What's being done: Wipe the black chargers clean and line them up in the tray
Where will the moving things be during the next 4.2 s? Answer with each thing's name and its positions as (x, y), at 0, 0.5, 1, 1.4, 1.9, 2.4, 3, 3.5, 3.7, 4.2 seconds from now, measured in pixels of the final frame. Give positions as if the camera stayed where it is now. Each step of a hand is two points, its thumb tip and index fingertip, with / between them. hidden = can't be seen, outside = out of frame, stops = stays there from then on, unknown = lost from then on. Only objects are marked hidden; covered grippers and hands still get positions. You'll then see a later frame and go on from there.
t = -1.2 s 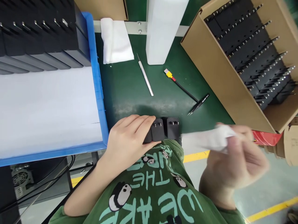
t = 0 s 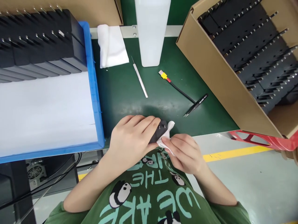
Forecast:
white cleaning cloth: (166, 137) (167, 120) (128, 122) (129, 123) (128, 111) (121, 120) (120, 136) (120, 151) (125, 149) (121, 149)
black charger: hidden (122, 133) (120, 134) (116, 132) (108, 134) (115, 137) (119, 138) (118, 135) stops
row of three black chargers: (157, 131) (149, 127) (149, 130) (151, 131) (148, 128) (147, 131) stops
left hand: (162, 137)/(159, 122) (162, 148)/(171, 142) (153, 152)/(165, 142) (153, 150)/(164, 142) (152, 158)/(159, 149) (120, 137)/(113, 129) (118, 141)/(116, 127) stops
right hand: (169, 148)/(162, 138) (170, 125)/(160, 123) (121, 119)/(115, 127) (126, 119)/(129, 128) (113, 114)/(120, 114) (109, 124)/(115, 125) unknown

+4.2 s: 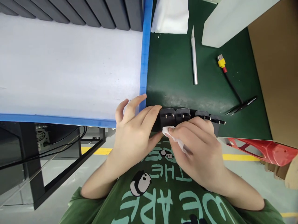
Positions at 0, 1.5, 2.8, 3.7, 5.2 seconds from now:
white cleaning cloth: (172, 135) outside (237, 73) stops
left hand: (160, 125)/(165, 110) (171, 130)/(175, 101) unknown
right hand: (176, 133)/(175, 142) outside unknown

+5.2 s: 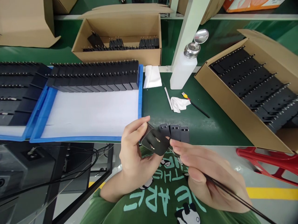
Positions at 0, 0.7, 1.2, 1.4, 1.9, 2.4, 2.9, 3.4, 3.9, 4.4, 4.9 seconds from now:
left hand: (160, 140)/(151, 120) (160, 140)/(152, 120) (159, 139)/(152, 121) (160, 140)/(153, 121) (160, 139)/(153, 122) (158, 141)/(148, 121) (159, 141)/(148, 122) stops

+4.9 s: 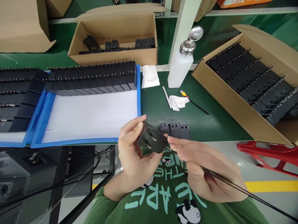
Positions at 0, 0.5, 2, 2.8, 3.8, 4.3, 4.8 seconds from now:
black tweezers: (225, 181) (225, 177) (221, 179) (220, 172) (220, 167) (220, 166) (243, 146)
black charger: (153, 138) (153, 138) (151, 141) (151, 139) (153, 138) (152, 138) (147, 133)
left hand: (157, 138)/(144, 122) (157, 138)/(144, 121) (158, 139)/(142, 124) (159, 138)/(145, 122) (159, 138)/(143, 121) (159, 138)/(144, 122) (158, 134)/(138, 118)
right hand: (189, 164)/(177, 158) (191, 158)/(180, 153) (187, 164)/(175, 160) (187, 161)/(175, 154) (190, 155)/(179, 149) (190, 156)/(177, 148) (231, 141)/(217, 133)

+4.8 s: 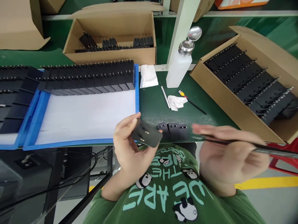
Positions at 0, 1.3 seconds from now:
white cleaning cloth: (176, 102) (161, 127)
black tweezers: (242, 146) (204, 120)
black charger: (147, 133) (149, 117)
left hand: (157, 134)/(138, 119) (160, 124)/(146, 106)
right hand: (230, 141)/(216, 133) (177, 128)/(163, 122)

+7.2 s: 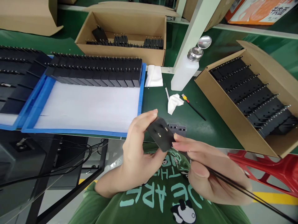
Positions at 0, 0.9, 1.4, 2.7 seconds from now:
black tweezers: hidden (224, 178) (222, 180) (204, 187)

